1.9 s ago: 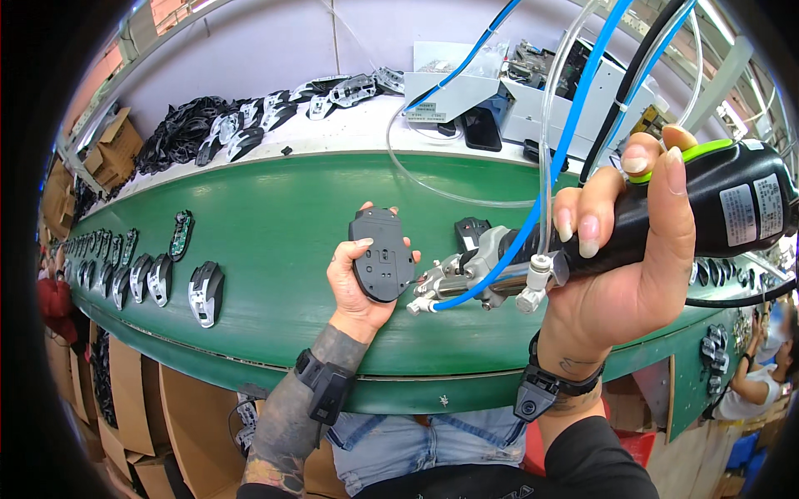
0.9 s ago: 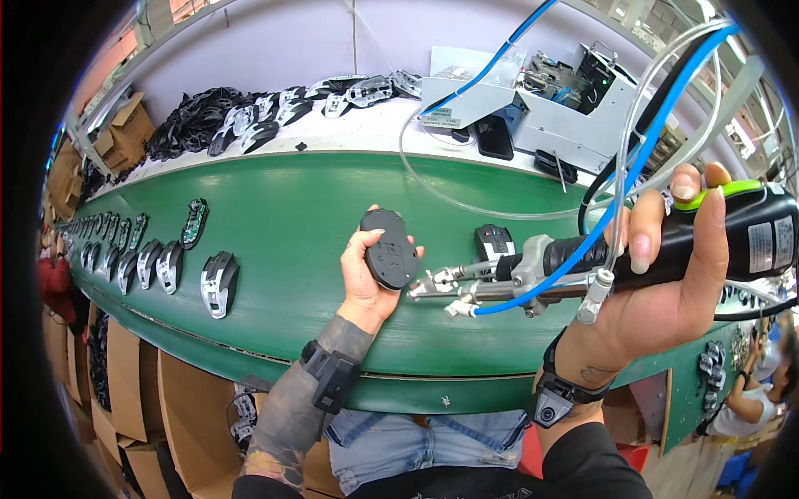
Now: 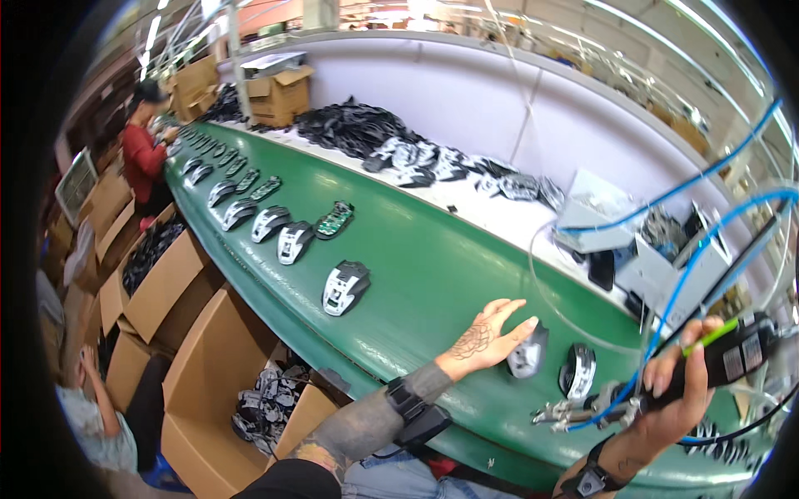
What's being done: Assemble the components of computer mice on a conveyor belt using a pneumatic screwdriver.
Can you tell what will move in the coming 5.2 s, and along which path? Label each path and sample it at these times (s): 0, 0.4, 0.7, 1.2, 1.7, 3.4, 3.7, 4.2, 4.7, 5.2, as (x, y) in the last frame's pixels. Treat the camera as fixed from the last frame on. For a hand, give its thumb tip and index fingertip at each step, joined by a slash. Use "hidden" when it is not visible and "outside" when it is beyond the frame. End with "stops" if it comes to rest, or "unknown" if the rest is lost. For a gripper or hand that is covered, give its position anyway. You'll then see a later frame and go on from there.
black pneumatic screwdriver: (680, 374) (677, 366) (677, 364) (671, 364) (671, 365) (700, 378) (690, 367) (698, 367) (701, 372) (684, 363)
black and silver mouse: (528, 352) (594, 379) stops
black and silver mouse shell: (346, 287) (362, 265) (348, 214) (367, 225) (380, 244) (548, 355) (558, 367) (563, 368) (568, 370) (551, 341)
mouse base with green circuit board: (333, 221) (333, 221) hidden hidden hidden (520, 354) (530, 368) (532, 370) (534, 373) (510, 335)
left hand: (529, 327)/(519, 300) (373, 275)/(363, 241) (355, 225)/(350, 203) (367, 237)/(371, 213) (388, 259)/(386, 233) (516, 321)/(532, 317) (528, 336)/(545, 334) unknown
right hand: (699, 349)/(708, 316) (692, 337)/(705, 308) (687, 339)/(699, 312) (689, 337)/(702, 309) (689, 341)/(703, 305) (733, 363)/(735, 339) (727, 353)/(729, 332) (730, 342)/(733, 323) (733, 349)/(735, 327) (708, 332)/(711, 304)

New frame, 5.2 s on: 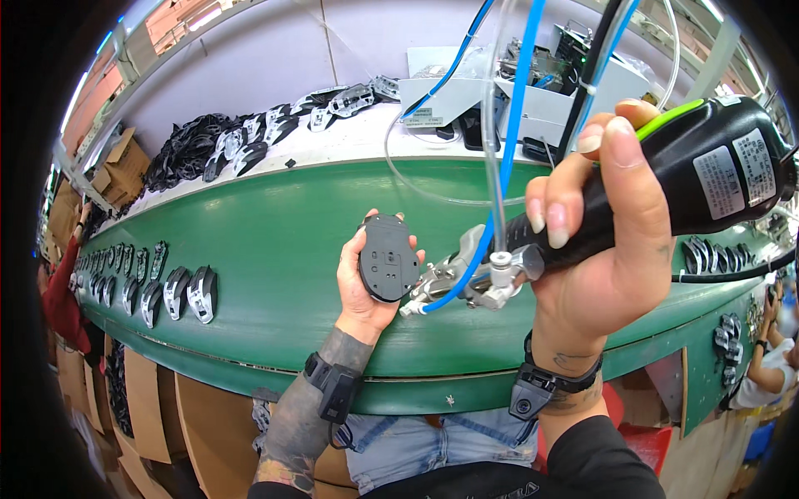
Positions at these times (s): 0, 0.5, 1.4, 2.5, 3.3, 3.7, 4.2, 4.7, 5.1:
black pneumatic screwdriver: (612, 206) (601, 192) (617, 218) (666, 188) (615, 236) (589, 244) (594, 211) (636, 209) (603, 168)
black and silver mouse shell: (388, 258) (394, 259) (405, 258) (420, 228) (455, 244) stops
mouse base with green circuit board: (388, 261) (394, 261) (404, 259) hidden hidden hidden hidden hidden hidden
black and silver mouse shell: (202, 293) (202, 293) (202, 293) (202, 293) (213, 259) (200, 271) (108, 353) hidden hidden
left hand: (365, 231)/(381, 215) (368, 233)/(384, 215) (378, 234)/(392, 215) (427, 246)/(398, 217) (219, 272)/(191, 252) (203, 286)/(183, 263) (108, 355)/(86, 351) (204, 314)/(174, 287) (361, 254)/(350, 216)
right hand: (629, 134)/(612, 92) (570, 138)/(567, 102) (637, 151)/(605, 108) (654, 146)/(635, 106) (661, 162)/(654, 95) (631, 166)/(628, 93) (664, 121)/(651, 81) (717, 188)/(642, 86) (593, 198)/(630, 86)

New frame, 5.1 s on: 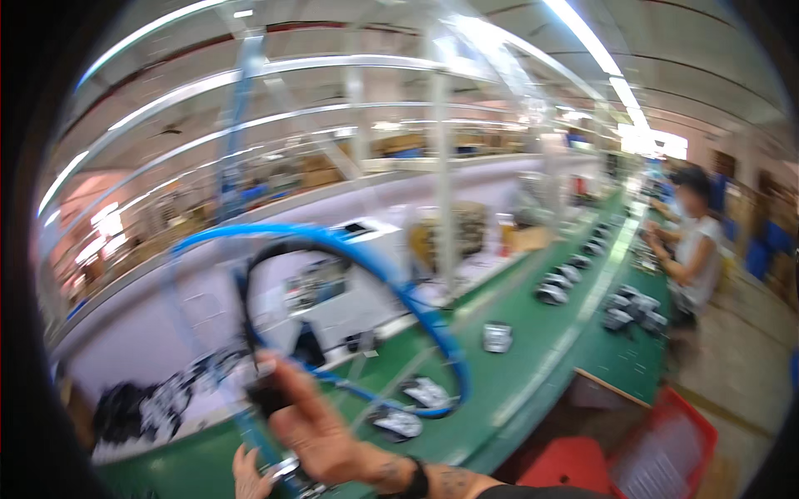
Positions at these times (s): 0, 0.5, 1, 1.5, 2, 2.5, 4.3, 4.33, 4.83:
black pneumatic screwdriver: (272, 402) (265, 408) (273, 406) (257, 408) (256, 413) (256, 424) stops
left hand: (279, 474)/(258, 452) (284, 472)/(273, 454) (291, 475)/(277, 454) unknown
right hand: (277, 414)/(268, 356) (283, 434)/(261, 361) (293, 433)/(265, 365) (273, 432)/(257, 359) (272, 439)/(251, 361) (277, 437)/(256, 369) (236, 441)/(255, 410) stops

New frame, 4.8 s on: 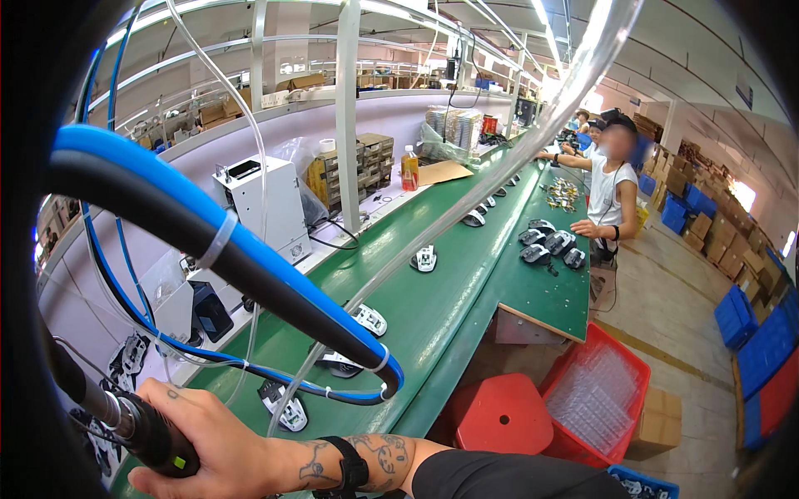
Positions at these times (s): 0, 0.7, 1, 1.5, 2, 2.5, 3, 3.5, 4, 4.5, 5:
black pneumatic screwdriver: (152, 439) (159, 422) (158, 428) (157, 436) (203, 414) (201, 423) (194, 437) (191, 425) (194, 432) stops
right hand: (147, 474)/(154, 425) (145, 451)/(159, 413) (146, 467)/(147, 419) (149, 465)/(157, 427) (188, 465)/(184, 425) (168, 396)/(172, 353) (164, 420)/(168, 358) (164, 405)/(166, 352) (161, 408)/(172, 359) (162, 401)/(175, 377) (158, 391)/(153, 373)

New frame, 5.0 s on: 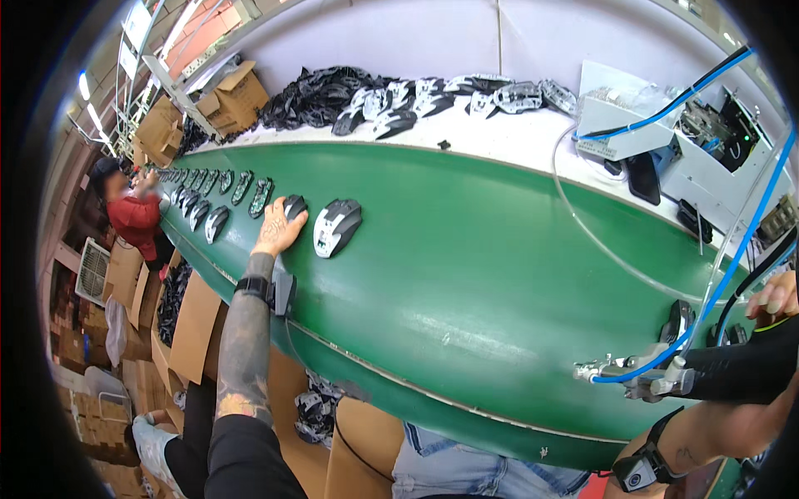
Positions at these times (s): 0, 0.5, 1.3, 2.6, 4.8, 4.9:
black pneumatic screwdriver: (737, 372) (780, 391) hidden hidden (784, 376) (783, 375)
black and silver mouse shell: (293, 208) (305, 213) (622, 387) (647, 375) (667, 381) (671, 381)
mouse base with green circuit board: hidden hidden (570, 334) (646, 377) (626, 351) (629, 351)
left hand: (305, 215)/(283, 195) (319, 212)/(299, 191) (504, 239)/(512, 227) (575, 304)/(588, 307) (534, 260)/(548, 239) (534, 262)/(548, 240)

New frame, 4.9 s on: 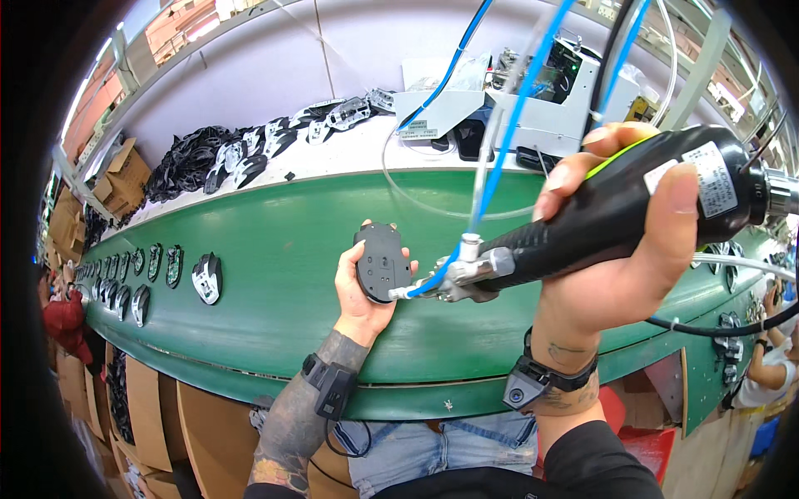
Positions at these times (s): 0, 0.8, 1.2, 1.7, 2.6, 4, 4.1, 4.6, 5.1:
black pneumatic screwdriver: (605, 215) (586, 215) (599, 222) (613, 226) (554, 226) (568, 213) (584, 211) (612, 193) (622, 202)
black and silver mouse shell: (207, 278) (207, 278) (207, 278) (207, 278) (207, 278) (308, 269) (340, 273) (433, 286) (436, 291)
black and silver mouse shell: (383, 262) (385, 265) (374, 260) (396, 259) (389, 267) (459, 262) stops
left hand: (360, 243)/(372, 222) (362, 247)/(377, 222) (359, 240)/(374, 229) (377, 245)/(398, 233) (392, 255)/(394, 233) (341, 263)/(326, 231) (372, 247)/(370, 224) (403, 262)/(430, 253) (406, 267)/(437, 258)
right hand: (707, 195)/(612, 128) (680, 193)/(588, 136) (696, 215)/(624, 136) (726, 234)/(624, 132) (654, 200)/(569, 134) (570, 152)/(576, 120) (588, 149)/(593, 116) (692, 150)/(641, 112) (724, 180)/(663, 116)

